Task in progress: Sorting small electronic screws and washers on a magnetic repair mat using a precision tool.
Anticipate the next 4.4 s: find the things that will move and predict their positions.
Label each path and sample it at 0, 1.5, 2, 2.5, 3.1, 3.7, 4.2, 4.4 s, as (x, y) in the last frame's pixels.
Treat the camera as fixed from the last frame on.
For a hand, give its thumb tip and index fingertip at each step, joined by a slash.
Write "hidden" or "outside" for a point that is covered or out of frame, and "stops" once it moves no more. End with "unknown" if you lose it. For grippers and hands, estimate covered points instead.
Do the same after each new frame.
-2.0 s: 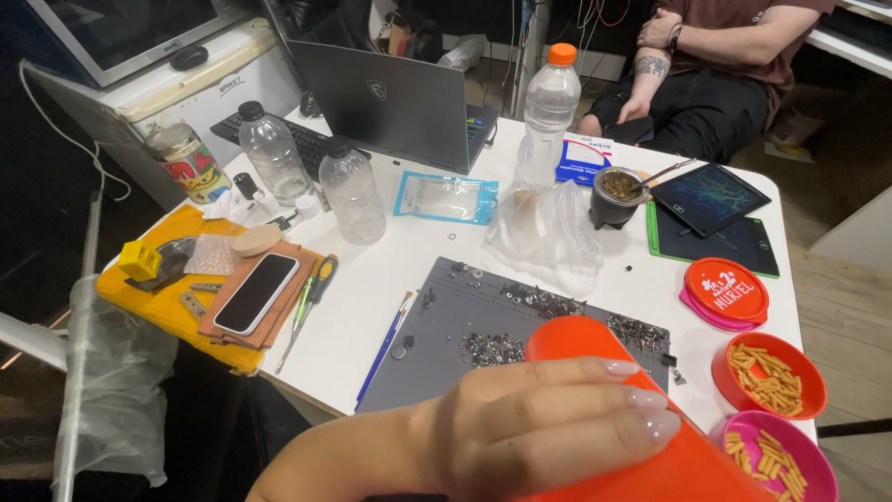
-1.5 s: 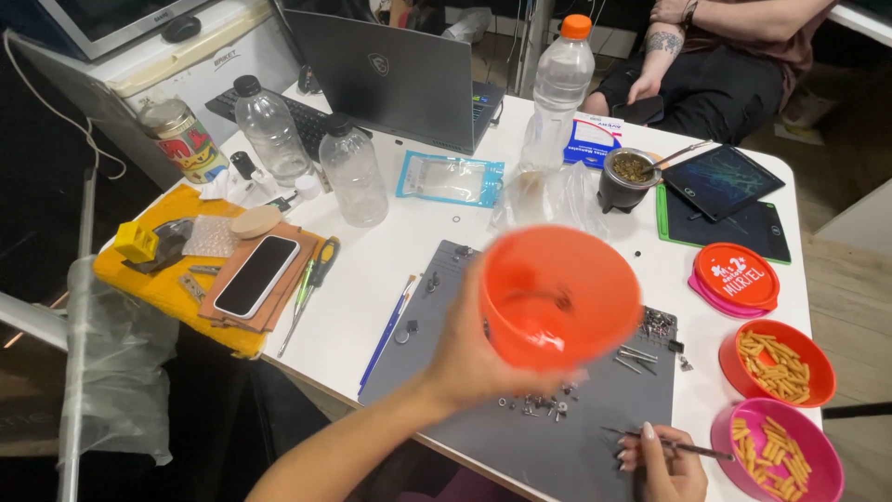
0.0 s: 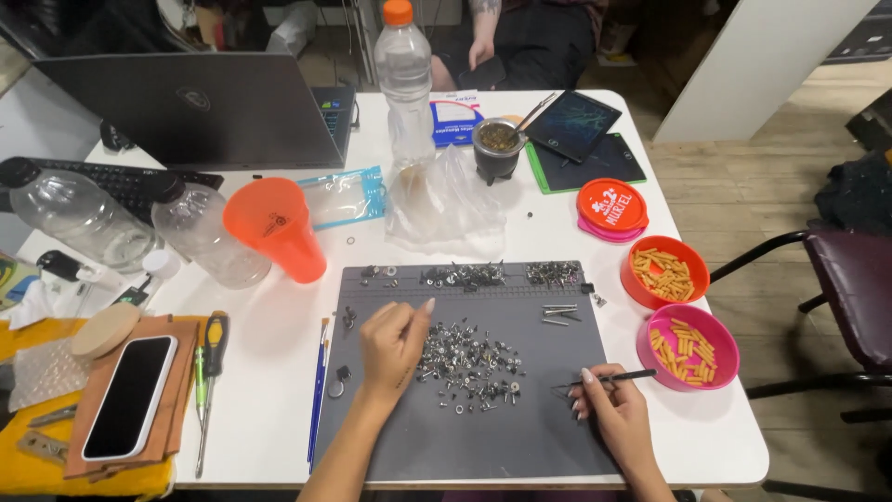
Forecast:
black precision tweezers: (608, 378) (616, 371) (558, 317) (513, 316) (516, 312) (513, 317) (498, 261) (514, 264)
left hand: (431, 307)/(412, 340) (613, 486)/(579, 487) outside (604, 498)/outside (594, 484)/outside (596, 484)/outside (591, 487)/outside (596, 482)/outside
right hand: (587, 376)/(586, 378) (594, 367)/(593, 370) (537, 324)/(535, 324) (499, 326)/(493, 321) (504, 318)/(498, 322) (500, 325)/(495, 327) (483, 266)/(478, 267) (498, 270)/(497, 267)

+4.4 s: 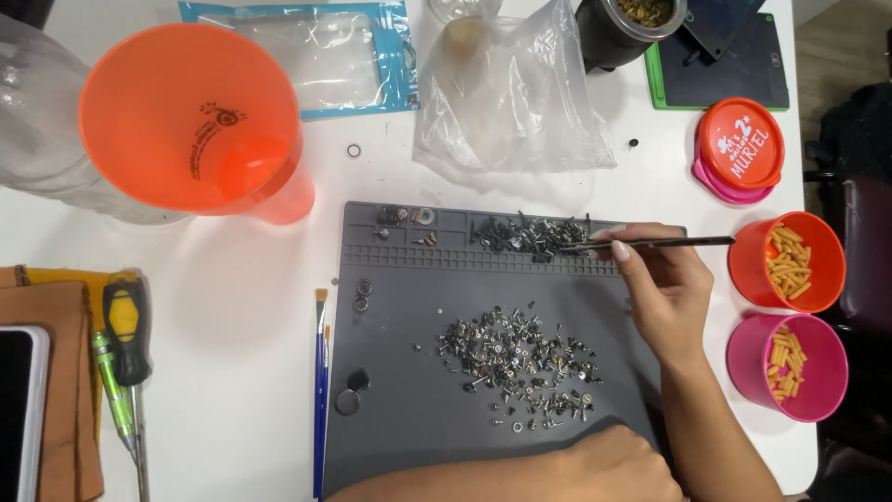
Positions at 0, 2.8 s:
black precision tweezers: (648, 243) (591, 318)
right hand: (618, 246)/(614, 238) (566, 326)/(556, 323)

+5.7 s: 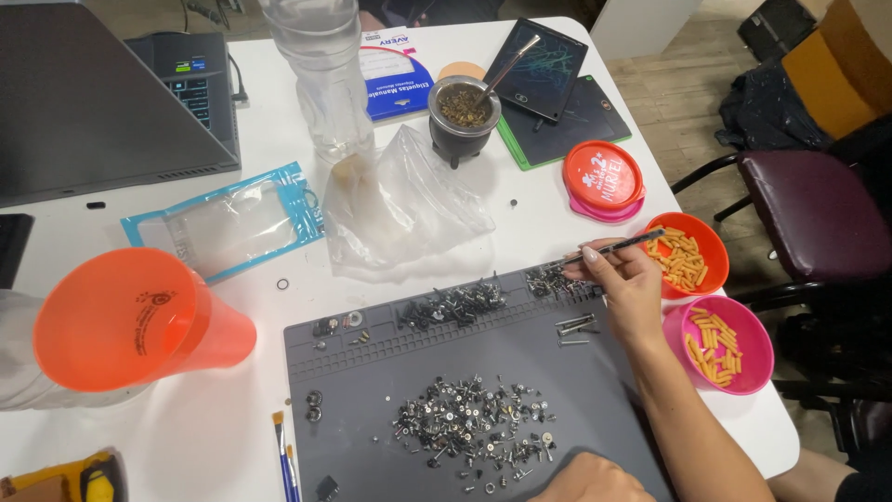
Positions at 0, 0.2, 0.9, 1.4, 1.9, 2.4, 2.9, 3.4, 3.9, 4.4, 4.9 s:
black precision tweezers: (610, 250) (612, 249) (601, 254) (602, 259) (521, 365) (512, 366) (609, 254) (603, 257) (528, 353) (525, 358) (565, 305)
right hand: (588, 251)/(586, 248) (589, 251)/(590, 247) (585, 259)/(585, 257) (587, 257)/(589, 258) (505, 380)/(500, 380) (499, 382)/(493, 380) (584, 256)/(585, 258) (583, 258)/(589, 260) (513, 374)/(512, 362) (508, 376)/(506, 366) (539, 320)/(535, 314)

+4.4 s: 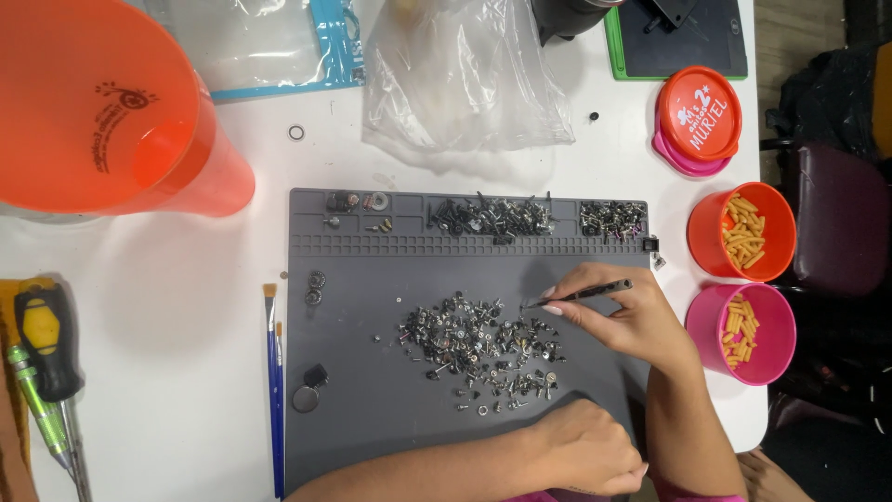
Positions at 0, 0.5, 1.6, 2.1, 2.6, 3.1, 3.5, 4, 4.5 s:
black precision tweezers: (577, 296) (640, 250) (660, 227) (566, 277) (564, 257) (717, 205) (715, 208) (563, 294) (560, 296)
right hand: (551, 309)/(551, 298) (603, 258)/(598, 251) (616, 233)/(619, 231) (542, 292)/(537, 284) (540, 272)/(541, 264) (686, 198)/(689, 201) (683, 199)/(688, 202) (542, 305)/(534, 304) (542, 303)/(535, 306)

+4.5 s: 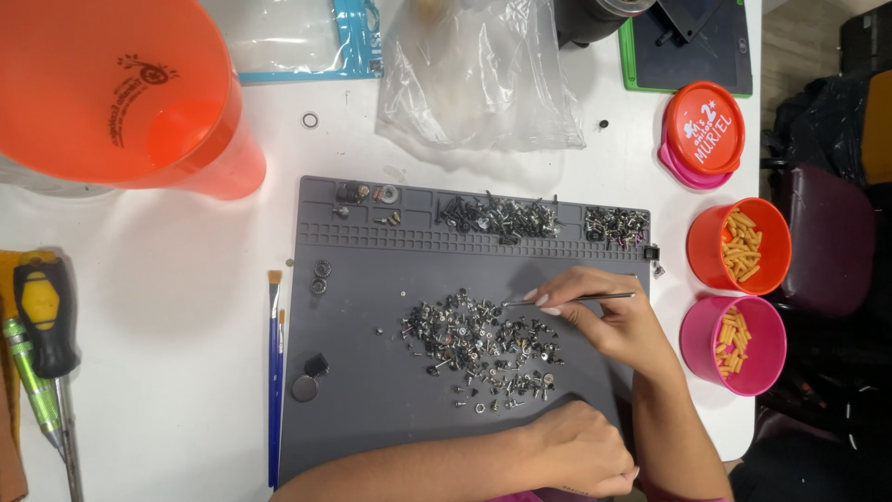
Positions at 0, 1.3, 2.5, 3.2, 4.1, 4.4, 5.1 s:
black precision tweezers: (569, 300) (583, 291) (677, 239) (673, 223) (618, 211) (615, 208) (623, 219)
left hand: (635, 469)/(605, 471) (629, 463)/(605, 464) (617, 462)/(588, 469) (617, 461)/(587, 465) (627, 455)/(601, 458) (625, 459)/(602, 463) (623, 461)/(600, 467)
right hand: (551, 306)/(543, 309) (547, 305)/(551, 292) (635, 229)/(650, 229) (641, 211)/(650, 215) (590, 203)/(597, 202) (588, 199)/(594, 196) (593, 208)/(604, 210)

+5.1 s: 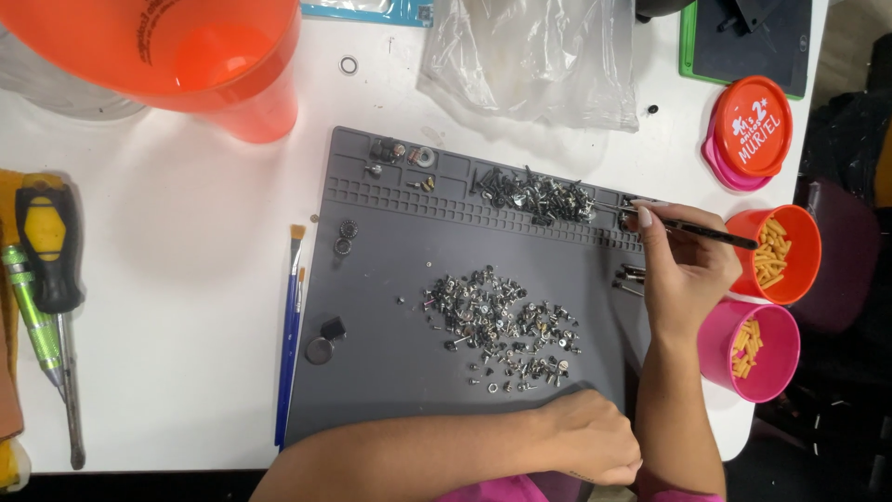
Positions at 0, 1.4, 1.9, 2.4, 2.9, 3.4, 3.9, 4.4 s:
black precision tweezers: (676, 224) (639, 282) (750, 237) (742, 240) (629, 272) (623, 310) (587, 341) (576, 338)
left hand: (628, 463)/(603, 465) (626, 460)/(600, 459) (621, 459)/(585, 459) (626, 463)/(588, 458) (621, 464)/(586, 451) (633, 459)/(600, 459) (624, 466)/(600, 465) (621, 460)/(602, 453)
right hand: (645, 209)/(657, 213) (599, 287)/(608, 282) (711, 221)/(714, 223) (703, 225)/(706, 227) (601, 274)/(602, 265) (581, 321)/(593, 309) (539, 343)/(543, 334) (534, 338)/(530, 334)

